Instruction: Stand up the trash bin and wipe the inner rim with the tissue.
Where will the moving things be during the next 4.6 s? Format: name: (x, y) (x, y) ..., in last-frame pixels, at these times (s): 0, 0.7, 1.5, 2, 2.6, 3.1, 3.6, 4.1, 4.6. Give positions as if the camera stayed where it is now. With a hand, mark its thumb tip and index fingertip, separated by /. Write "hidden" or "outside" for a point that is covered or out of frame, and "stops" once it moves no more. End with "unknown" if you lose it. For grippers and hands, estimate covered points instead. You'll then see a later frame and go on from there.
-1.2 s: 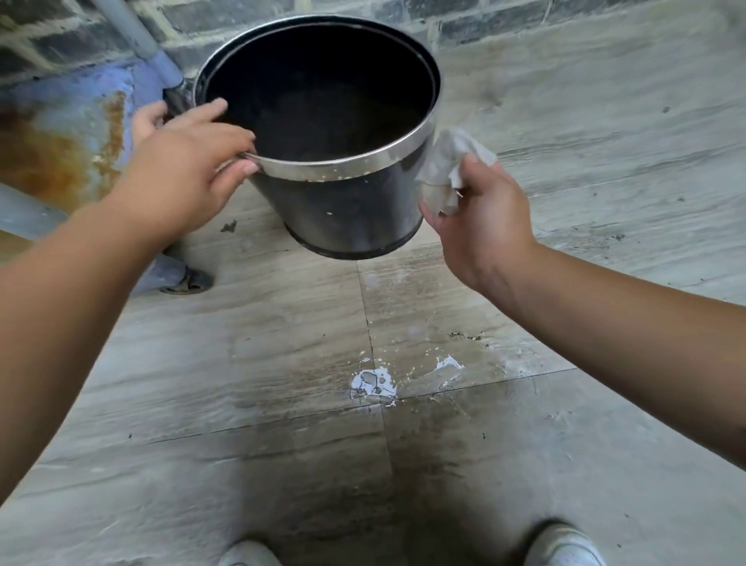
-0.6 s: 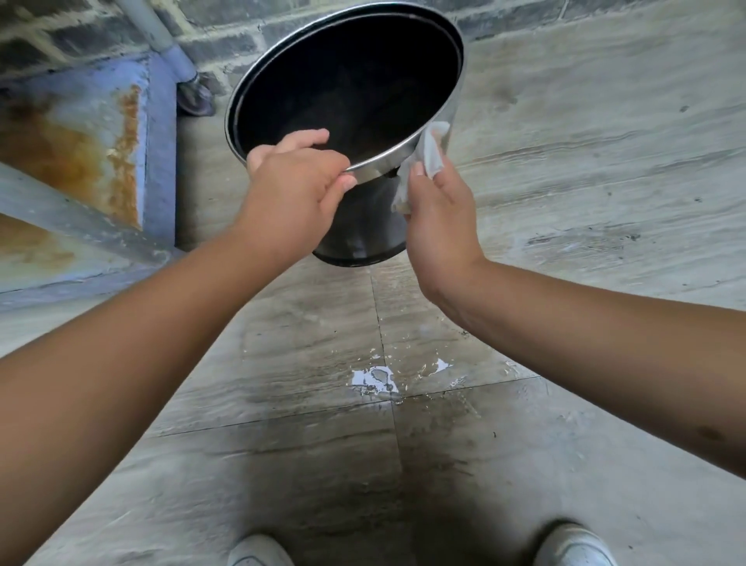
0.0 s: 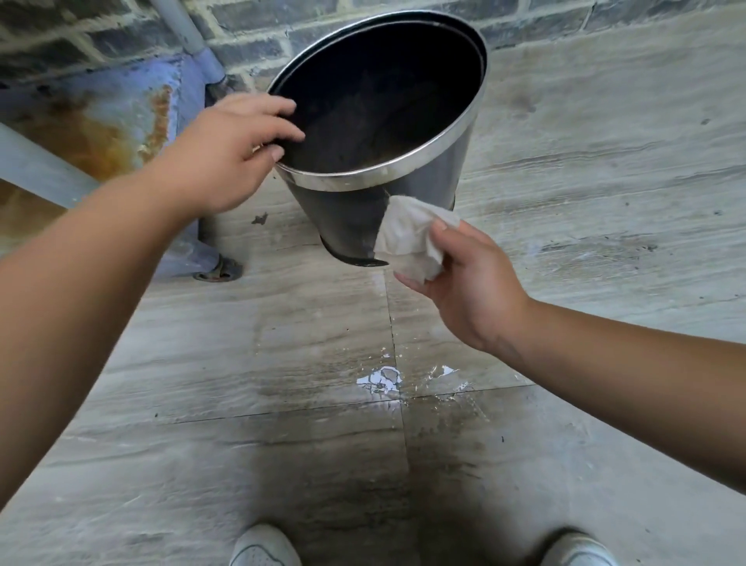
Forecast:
metal trash bin with black interior: (380, 134) (377, 165) (387, 211) (387, 211) (387, 211) (387, 211) (387, 211) (386, 166) (388, 150)
white tissue: (410, 237) (375, 272) (421, 130) (391, 167) (393, 246) (393, 155) (401, 181) (370, 236) hidden
left hand: (276, 147)/(297, 125) (329, 231)/(319, 242) (379, 118)/(390, 98) (353, 178)/(380, 154) (369, 255)/(396, 207) (359, 164)/(360, 130) (365, 169)/(383, 155) (392, 207)/(386, 202) (378, 236)/(361, 232)
right hand: (425, 230)/(403, 210) (387, 258)/(360, 248) (432, 139)/(399, 104) (450, 177)/(423, 169) (410, 239)/(402, 217) (426, 135)/(428, 115) (433, 166)/(426, 148) (406, 229)/(424, 229) (429, 247)/(435, 227)

